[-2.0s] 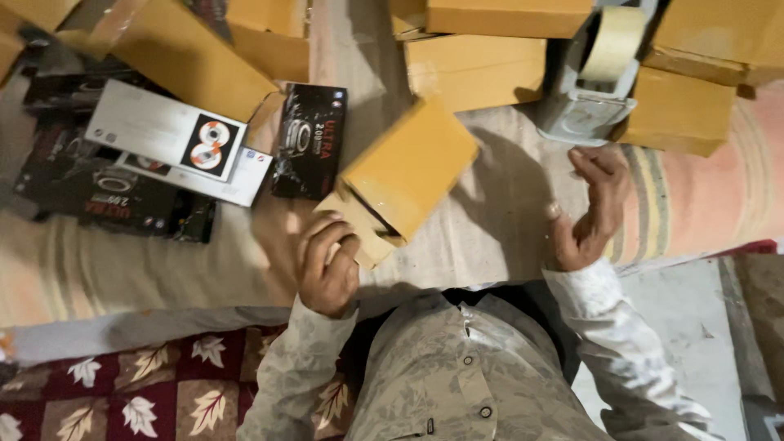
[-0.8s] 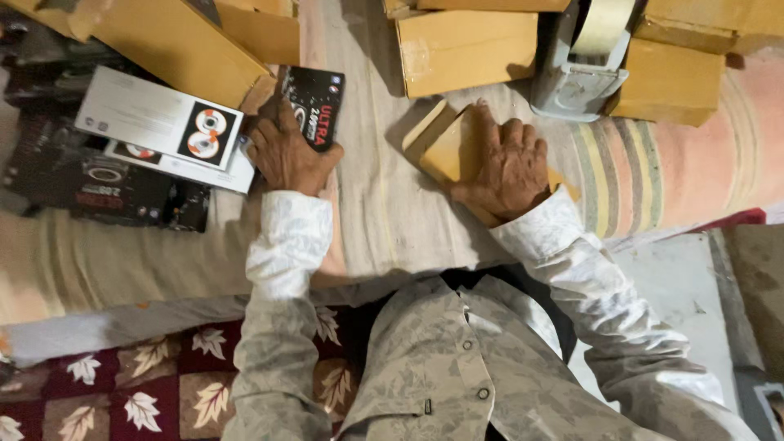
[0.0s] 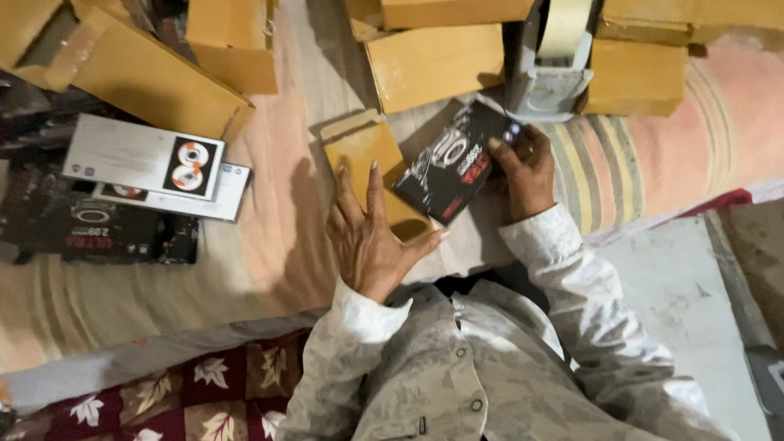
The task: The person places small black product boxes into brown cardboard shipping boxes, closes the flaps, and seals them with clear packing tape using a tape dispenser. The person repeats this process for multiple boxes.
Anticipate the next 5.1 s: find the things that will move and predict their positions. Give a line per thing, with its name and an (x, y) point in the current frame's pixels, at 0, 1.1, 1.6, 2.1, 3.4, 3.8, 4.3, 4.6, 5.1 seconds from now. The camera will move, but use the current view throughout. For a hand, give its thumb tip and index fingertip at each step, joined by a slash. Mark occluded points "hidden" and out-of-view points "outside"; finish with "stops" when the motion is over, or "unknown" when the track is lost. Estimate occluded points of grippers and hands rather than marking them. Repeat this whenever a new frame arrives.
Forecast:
flat brown cardboard box: (374, 174) (380, 186) (385, 202) (373, 204) (388, 184) (382, 188) (386, 203) (390, 205) (372, 196)
black smartwatch box: (456, 159) (485, 160) (485, 160) (485, 160) (593, 105) (556, 100) (452, 140) (434, 150) (478, 134)
left hand: (438, 229)/(368, 154) (418, 233)/(366, 144) (399, 157)/(399, 141) (367, 137)/(378, 153) (350, 138)/(371, 133) (337, 135)/(358, 142) (326, 138)/(365, 143) (334, 131)/(368, 140) (322, 131)/(350, 130)
right hand: (491, 139)/(513, 117) (436, 168)/(435, 154) (435, 157)/(425, 157) (447, 239)/(423, 220) (597, 131)/(611, 114) (549, 149)/(565, 134) (487, 174)/(480, 134) (472, 172)/(461, 134) (519, 154)/(499, 135)

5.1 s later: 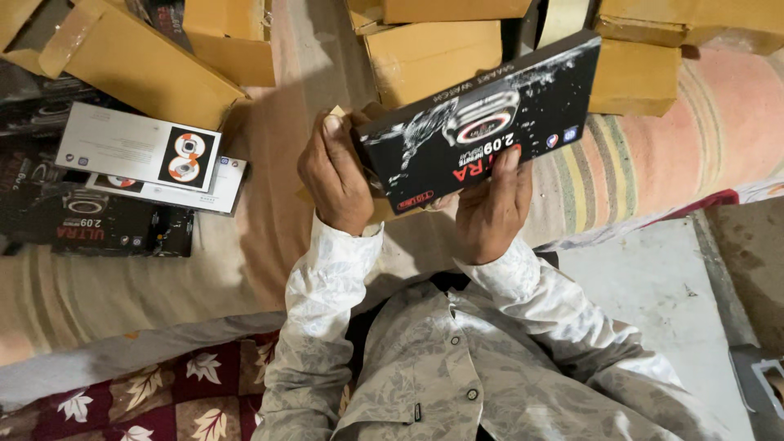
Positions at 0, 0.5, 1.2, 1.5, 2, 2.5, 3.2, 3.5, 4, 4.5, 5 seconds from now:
flat brown cardboard box: (374, 190) (368, 186) (364, 146) (403, 146) (415, 147) (410, 145) (386, 162) stops
black smartwatch box: (480, 129) (467, 135) (367, 147) (410, 146) (420, 145) hidden hidden hidden hidden hidden hidden
left hand: (328, 120)/(355, 122) (328, 125)/(351, 122) (303, 163)/(316, 130) (368, 146)/(362, 125) (373, 137)/(384, 123) (398, 156)/(375, 128) (428, 197)/(450, 111) (523, 172)/(525, 136) (539, 156)/(531, 111) (507, 116)/(510, 114) (527, 96)/(507, 116)
right hand: (519, 149)/(499, 131) (469, 158)/(485, 126) (430, 172)/(432, 135) (464, 131)/(459, 119) (460, 122)/(443, 108) (452, 143)/(439, 126) (534, 130)/(537, 127) (584, 62)/(611, 39) (579, 54)/(606, 30) (553, 102)/(555, 109) (530, 109)/(527, 121)

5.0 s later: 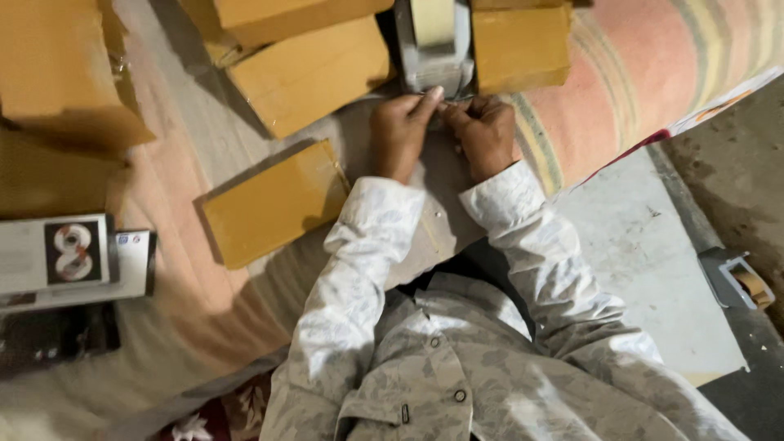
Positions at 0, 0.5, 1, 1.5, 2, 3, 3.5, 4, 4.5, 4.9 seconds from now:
flat brown cardboard box: (276, 203) (286, 219) (287, 230) (288, 219) (288, 233) (292, 183) (294, 204) (318, 201) (320, 199) (321, 195)
strip of clear tape: (442, 110) (445, 201) (456, 210) (351, 221) (339, 238) (306, 174) hidden hidden hidden hidden
left hand: (439, 90)/(427, 113) (367, 169)/(348, 129) (331, 192)/(311, 134) (318, 204)/(285, 195) (326, 217)/(288, 213) (294, 195)/(246, 129) (224, 214)/(209, 184) (272, 194)/(254, 179) (309, 186)/(299, 172) (311, 166)/(294, 175)
right hand: (444, 105)/(445, 118) (459, 191)/(463, 200) (469, 201)/(469, 207) (359, 197)/(367, 212) (335, 211)/(352, 224) (349, 184)/(355, 177) (362, 180)/(370, 138) (367, 154)/(376, 129) (311, 176)/(318, 159) (324, 166)/(346, 152)

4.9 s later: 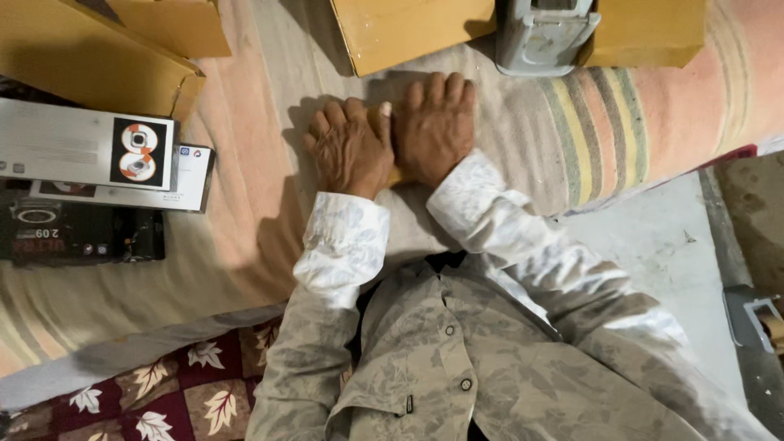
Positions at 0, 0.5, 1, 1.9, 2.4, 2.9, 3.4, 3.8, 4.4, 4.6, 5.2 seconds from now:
flat brown cardboard box: (394, 141) (395, 149) (398, 150) (391, 156) (406, 132) (403, 142) (394, 149) (404, 150) (409, 153) (399, 159) (387, 164)
left hand: (378, 111)/(356, 119) (403, 178)/(358, 119) (388, 174)/(385, 135) (393, 200)/(373, 133) (374, 143)/(354, 114) (394, 126)/(383, 123) (389, 132)/(373, 111) (404, 203)/(378, 136) (397, 134)/(372, 122) (387, 132)/(368, 129) (379, 157)/(348, 129)
right hand: (394, 113)/(418, 102) (401, 190)/(426, 115) (388, 193)/(395, 135) (411, 184)/(417, 113) (446, 125)/(453, 86) (393, 123)/(403, 106) (393, 130)/(408, 104) (410, 198)/(421, 108) (415, 128)/(421, 105) (401, 140)/(420, 110) (399, 156)/(410, 109)

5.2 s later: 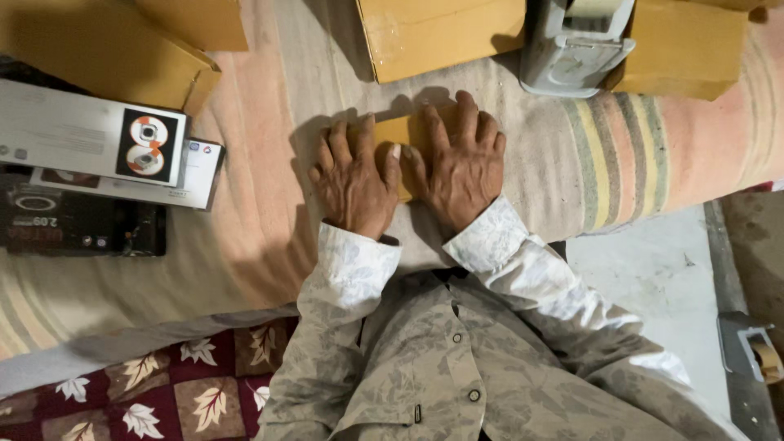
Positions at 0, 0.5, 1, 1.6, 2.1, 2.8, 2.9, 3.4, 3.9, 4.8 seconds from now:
flat brown cardboard box: (404, 157) (407, 151) (406, 151) (460, 170) outside outside outside outside hidden hidden
brown cardboard box with white lining: (196, 22) (196, 22) (196, 22) (196, 22) (196, 22) (196, 22) outside outside (416, 201) (425, 194)
left hand: (394, 150)/(365, 117) (391, 139)/(366, 114) (384, 136)/(364, 119) (296, 140)/(327, 121) (349, 135)/(351, 137) (290, 10)/outside outside (250, 62)/(243, 9) (358, 153)/(373, 113) (400, 230)/(390, 230)
right hand: (415, 150)/(432, 103) (431, 129)/(432, 100) (434, 128)/(430, 102) (489, 233)/(492, 146) outside (409, 183)/(413, 161) (410, 184)/(415, 160) (441, 170)/(445, 138) (486, 172)/(476, 152) (475, 106)/(481, 94)

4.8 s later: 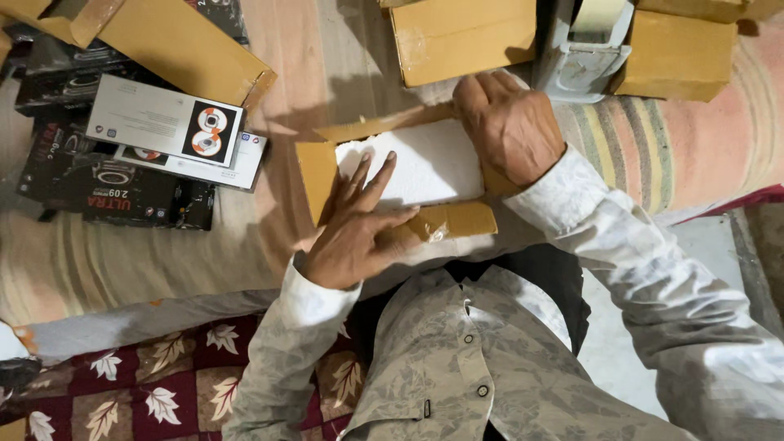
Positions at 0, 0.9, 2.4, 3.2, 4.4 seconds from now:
brown cardboard box with white lining: (408, 172) (418, 159) (411, 167) (404, 175) (405, 177)
black smartwatch box with white back: (165, 120) (158, 115) (410, 163) (402, 178) hidden
left hand: (406, 231)/(397, 231) (230, 135)/(173, 100) (382, 179)/(339, 130) (361, 166)/(313, 110) (406, 238)/(364, 160)
right hand: (467, 116)/(472, 105) (415, 211)/(442, 96) (470, 235)/(471, 186) (444, 216)/(451, 130) (441, 178)/(473, 105)

